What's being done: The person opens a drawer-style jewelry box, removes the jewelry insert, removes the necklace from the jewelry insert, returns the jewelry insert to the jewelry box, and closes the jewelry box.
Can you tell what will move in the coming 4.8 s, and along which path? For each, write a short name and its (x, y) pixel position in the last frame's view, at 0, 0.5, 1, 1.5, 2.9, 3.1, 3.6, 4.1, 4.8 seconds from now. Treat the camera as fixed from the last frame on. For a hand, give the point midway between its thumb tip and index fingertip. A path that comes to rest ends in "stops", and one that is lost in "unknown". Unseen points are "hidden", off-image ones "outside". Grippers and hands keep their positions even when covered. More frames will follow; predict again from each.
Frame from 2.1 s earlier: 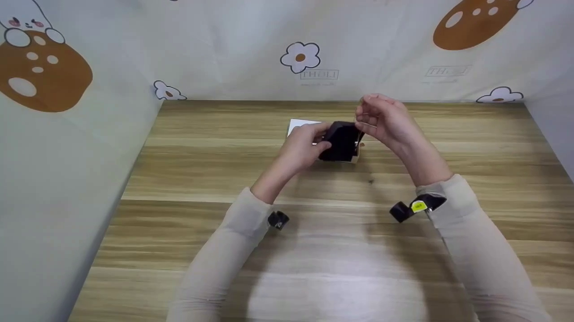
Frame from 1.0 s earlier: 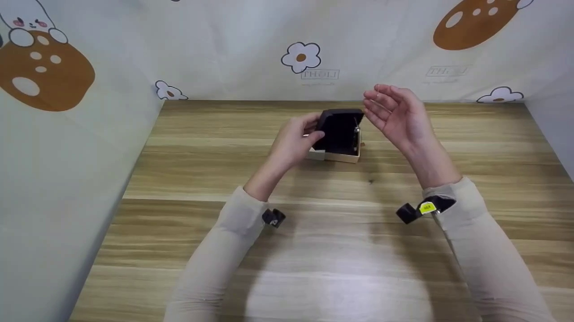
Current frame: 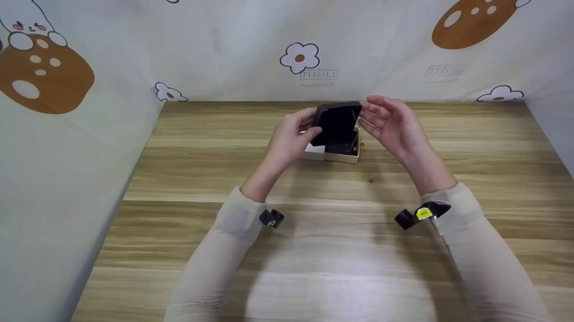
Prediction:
black foam jewelry insert: (335, 124) (334, 121) (332, 121) (329, 122) (329, 129) (329, 129) (329, 130) (330, 132) (329, 137)
thin silver necklace: (356, 123) (354, 122) (352, 122) (349, 123) (348, 126) (348, 126) (348, 127) (350, 131) (351, 137)
left hand: (319, 123) (318, 120) (315, 120) (312, 120) (317, 129) (317, 130) (317, 131) (318, 133) (318, 137)
right hand: (372, 102) (365, 107) (359, 115) (357, 119) (347, 127) stops

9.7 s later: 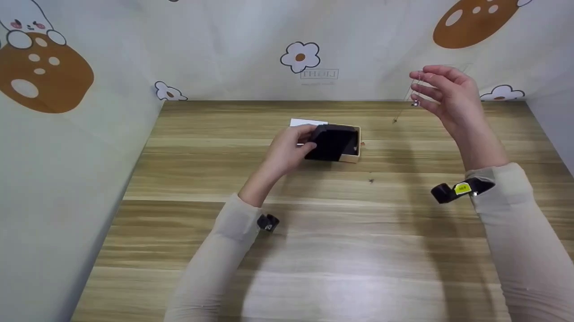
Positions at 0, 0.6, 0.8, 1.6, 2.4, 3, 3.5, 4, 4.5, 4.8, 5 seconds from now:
thin silver necklace: (410, 98) (418, 97) (416, 107) (408, 130) (408, 138) stops
right hand: (421, 75) (426, 75) (423, 85) (414, 115) (409, 128) (411, 128) (410, 131) (412, 130) (404, 130) (398, 133) (396, 134)

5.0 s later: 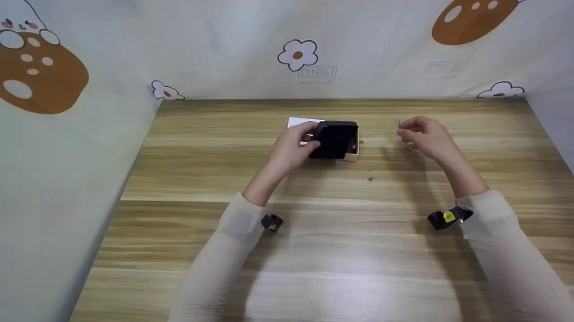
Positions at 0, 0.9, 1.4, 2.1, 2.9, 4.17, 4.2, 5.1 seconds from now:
black foam jewelry insert: (335, 140) (339, 137) (340, 137) (341, 139) (343, 132) (348, 129) (348, 129) (346, 135)
left hand: (318, 139) (323, 136) (324, 135) (323, 136) (317, 134) (309, 136) (309, 136) (307, 149)
right hand: (395, 132) (376, 133) (358, 136) (354, 139) (359, 133) stops

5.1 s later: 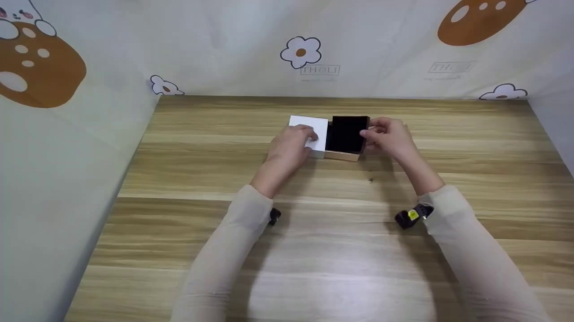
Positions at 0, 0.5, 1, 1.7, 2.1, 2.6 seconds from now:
black foam jewelry insert: (348, 134) (344, 135) (342, 136) (336, 140) (338, 138) (340, 138)
right hand: (360, 131) (352, 137) (342, 142) (321, 153) (338, 145) (344, 152)

